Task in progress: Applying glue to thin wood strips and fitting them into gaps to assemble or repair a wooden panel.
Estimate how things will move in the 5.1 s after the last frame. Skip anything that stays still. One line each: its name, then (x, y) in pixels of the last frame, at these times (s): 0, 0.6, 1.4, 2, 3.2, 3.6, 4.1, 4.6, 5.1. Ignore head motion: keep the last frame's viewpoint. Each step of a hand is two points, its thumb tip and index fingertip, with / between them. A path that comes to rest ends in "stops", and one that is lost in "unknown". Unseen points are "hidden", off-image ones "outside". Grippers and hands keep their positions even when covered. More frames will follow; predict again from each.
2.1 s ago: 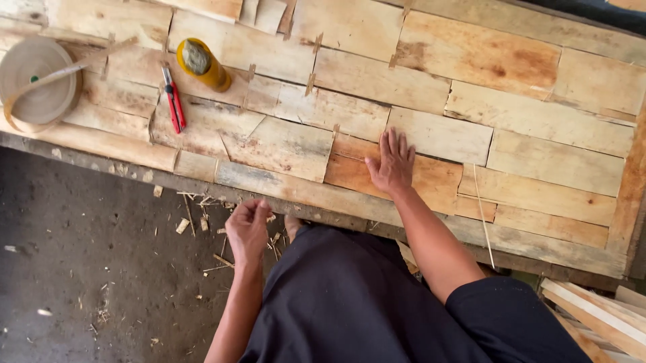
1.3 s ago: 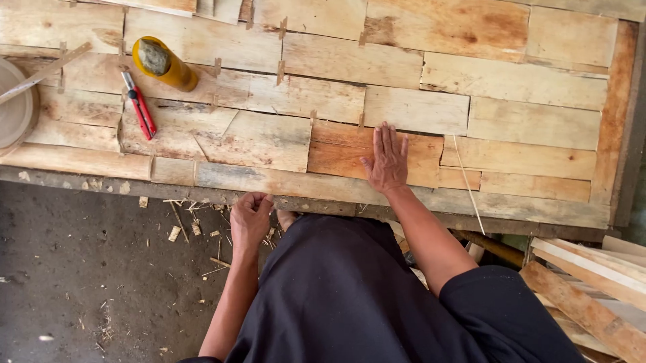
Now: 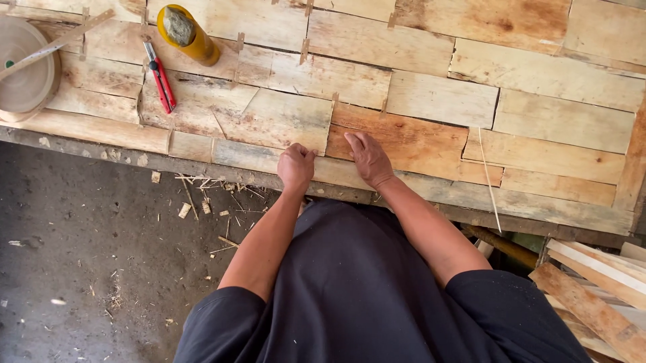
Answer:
brown paper tape strip: hidden hidden (307, 176) (288, 204) (382, 160) (421, 137) (419, 140) (375, 149) (364, 151)
left hand: (317, 151)/(307, 158) (317, 153)/(307, 159) (306, 177)/(306, 175) (288, 204)/(287, 200) (339, 144)/(320, 118) (424, 158)/(419, 123) (409, 148)/(405, 151) (376, 151)/(374, 155) (363, 152)/(362, 158)
right hand: (351, 155)/(347, 134) (347, 153)/(332, 141) (307, 175)/(298, 169) (283, 200)/(288, 195) (394, 172)/(398, 161) (426, 143)/(435, 133) (435, 134)/(440, 124) (426, 119)/(429, 76) (427, 122)/(428, 84)

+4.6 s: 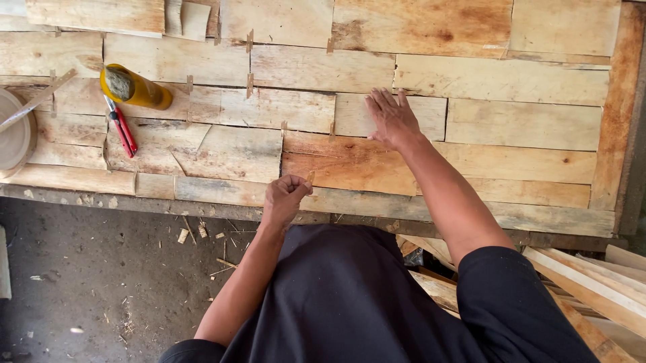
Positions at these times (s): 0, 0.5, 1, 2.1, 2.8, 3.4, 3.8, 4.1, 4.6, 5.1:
brown paper tape strip: (310, 182) (302, 183) (303, 183) (320, 167) (334, 162) (345, 128) (345, 126) (344, 127) stops
left hand: (310, 184)/(310, 187) (300, 185)/(300, 190) (300, 182)/(300, 187) (315, 151)/(314, 156) (331, 142)/(331, 145) (334, 106)/(335, 113) (334, 109)/(331, 110) (331, 109)/(317, 110) (337, 109)/(320, 116) (336, 108)/(322, 115)
right hand: (370, 139)/(368, 96) (374, 140)/(370, 102) (374, 142)/(371, 104) (353, 131)/(351, 118) (332, 132)/(337, 132) (334, 97)/(336, 97) (335, 93)/(338, 93) (336, 95)/(339, 94) stops

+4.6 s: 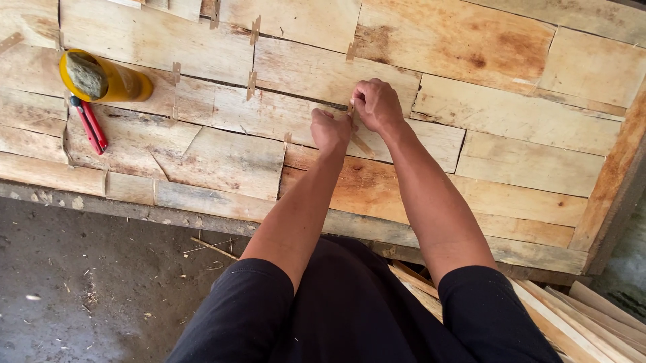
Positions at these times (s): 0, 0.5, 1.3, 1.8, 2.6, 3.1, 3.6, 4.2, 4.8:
brown paper tape strip: (359, 142) (360, 142) (361, 140) (360, 140) (358, 208) (280, 187) (290, 200) (301, 210) (407, 225)
left hand: (351, 113)/(331, 118) (351, 112)/(333, 116) (349, 113)/(331, 115) (350, 112)/(335, 113) (356, 204)/(346, 199) (239, 191)/(226, 191) (246, 216)/(231, 210) (256, 231)/(238, 229) (327, 233)/(346, 233)
right hand: (354, 100)/(357, 100) (354, 101)/(357, 99) (348, 95)/(370, 84) (348, 112)/(367, 82) (344, 118)/(362, 86) (347, 118)/(351, 108) (316, 180)/(310, 182) (329, 191)/(326, 192) (447, 229)/(447, 230)

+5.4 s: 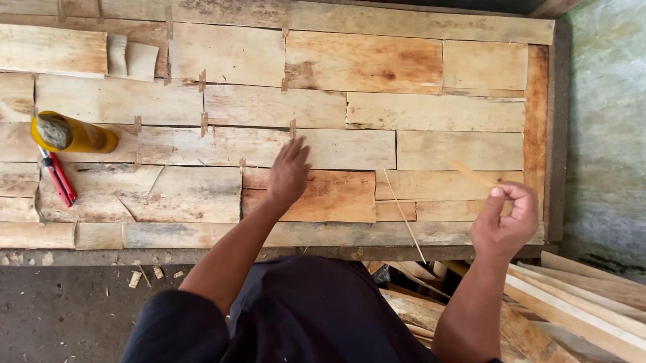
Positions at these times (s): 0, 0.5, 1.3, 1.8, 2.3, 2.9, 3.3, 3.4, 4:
brown paper tape strip: (474, 176) (393, 151) (353, 89) (352, 89) (352, 91) (353, 97) (353, 97) (360, 102) (314, 147)
left hand: (309, 163)/(306, 146) (370, 124)/(374, 129) (356, 91)/(358, 105) (350, 90)/(354, 102) (351, 93)/(354, 102) (351, 87)/(355, 102) (356, 93)/(357, 100) (362, 94)/(362, 100) (315, 145)/(317, 150)
right hand: (498, 186)/(497, 193) (412, 143)/(414, 144) (359, 79)/(360, 79) (350, 79)/(354, 78) (350, 81)/(356, 78) (348, 92)/(363, 69) (346, 94)/(361, 68) stops

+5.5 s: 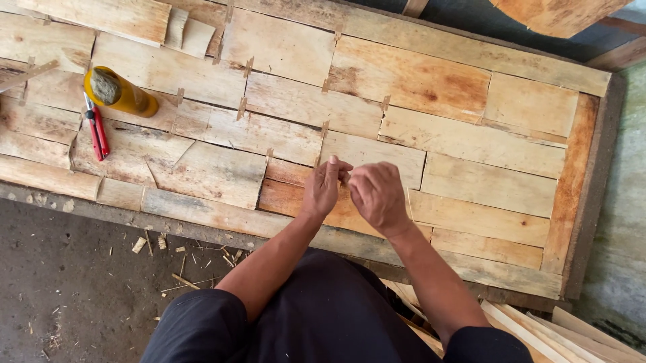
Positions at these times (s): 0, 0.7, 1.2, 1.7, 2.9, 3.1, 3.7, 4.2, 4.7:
brown paper tape strip: (346, 175) (377, 161) (380, 142) (377, 132) (380, 130) (379, 132) (380, 140) (358, 198) (279, 198)
left hand: (333, 157)/(349, 173) (372, 164)/(374, 166) (380, 140)/(380, 149) (378, 132)/(376, 143) (381, 136)/(368, 148) (381, 134)/(368, 148) (382, 146)/(383, 151) (365, 198)/(361, 198) (291, 228)/(283, 199)
right hand: (346, 180)/(353, 184) (383, 154)/(386, 156) (382, 130)/(386, 130) (377, 126)/(381, 123) (384, 120)/(399, 118) (379, 129)/(397, 114) (378, 137)/(397, 111) (377, 144)/(394, 114) (391, 121)/(398, 117)

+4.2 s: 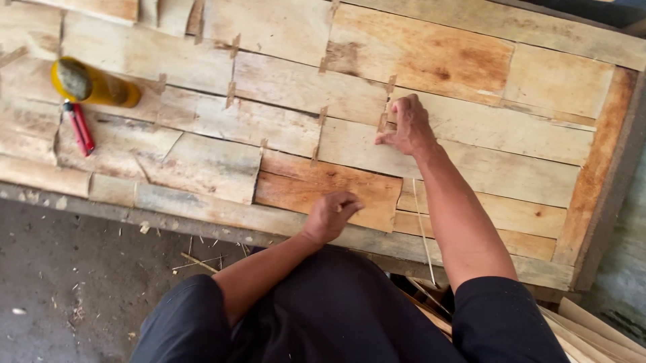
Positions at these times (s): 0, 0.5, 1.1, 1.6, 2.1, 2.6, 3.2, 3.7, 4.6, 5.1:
brown paper tape strip: (353, 205) (267, 210) (229, 243) (236, 249) (283, 226) (272, 209) (260, 189) (255, 174) stops
left hand: (360, 206)/(357, 205) (280, 243)/(272, 209) (234, 283)/(232, 240) (225, 277)/(223, 252) (232, 225)/(229, 208) (257, 217)/(250, 192) (260, 216)/(257, 192) (258, 216)/(255, 193) stops
right hand: (375, 142)/(394, 109) (391, 120)/(398, 115) (246, 244)/(241, 234) (244, 249)/(246, 249) (288, 231)/(291, 230) (273, 215)/(277, 214) (266, 198)/(267, 198) (272, 174)/(260, 173) stops

